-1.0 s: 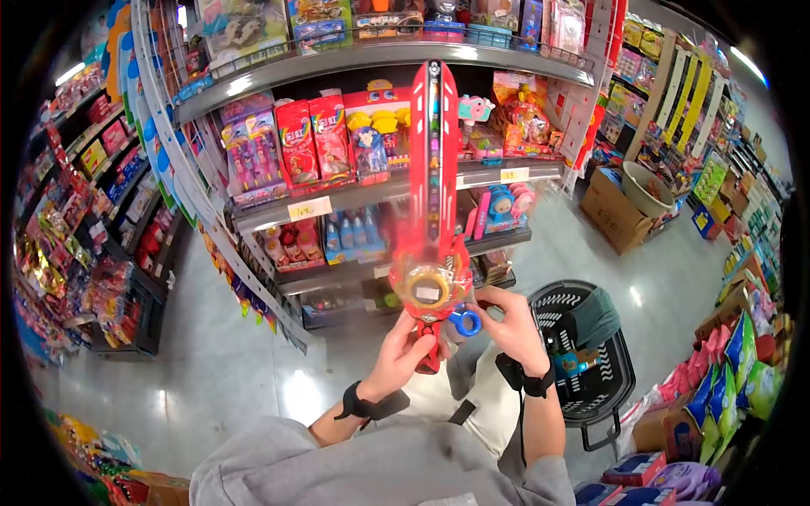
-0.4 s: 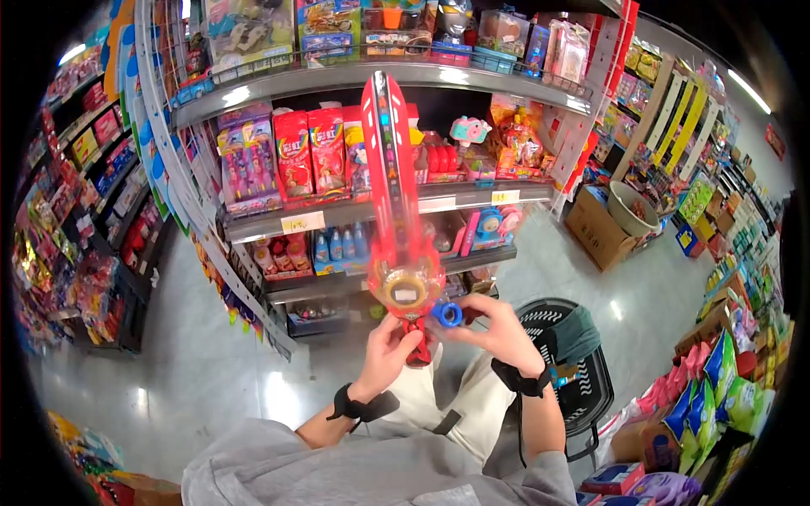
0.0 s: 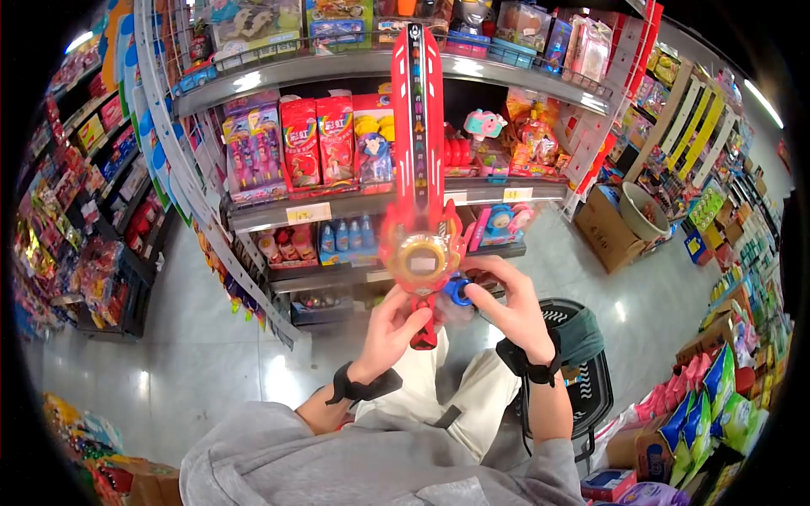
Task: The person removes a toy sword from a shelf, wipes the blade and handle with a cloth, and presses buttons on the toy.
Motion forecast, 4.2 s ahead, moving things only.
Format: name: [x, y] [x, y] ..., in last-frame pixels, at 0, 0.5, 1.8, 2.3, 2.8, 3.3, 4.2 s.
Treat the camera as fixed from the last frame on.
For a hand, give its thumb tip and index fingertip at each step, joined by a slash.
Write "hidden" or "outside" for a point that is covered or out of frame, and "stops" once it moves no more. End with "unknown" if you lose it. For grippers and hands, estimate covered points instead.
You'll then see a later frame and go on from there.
red toy sword: [420, 205] [440, 202] [474, 217] [490, 215] [491, 215] [499, 218] [557, 112]
left hand: [427, 311]/[433, 287] [430, 302]/[435, 279] [467, 309]/[472, 295] [475, 311]/[478, 293] [473, 309]/[471, 291] [474, 302]/[473, 284] [567, 179]/[559, 175]
right hand: [470, 289]/[465, 266] [462, 288]/[462, 267] [498, 299]/[495, 282] [497, 289]/[503, 252] [490, 285]/[495, 258] [494, 266]/[495, 240] [632, 106]/[611, 79]

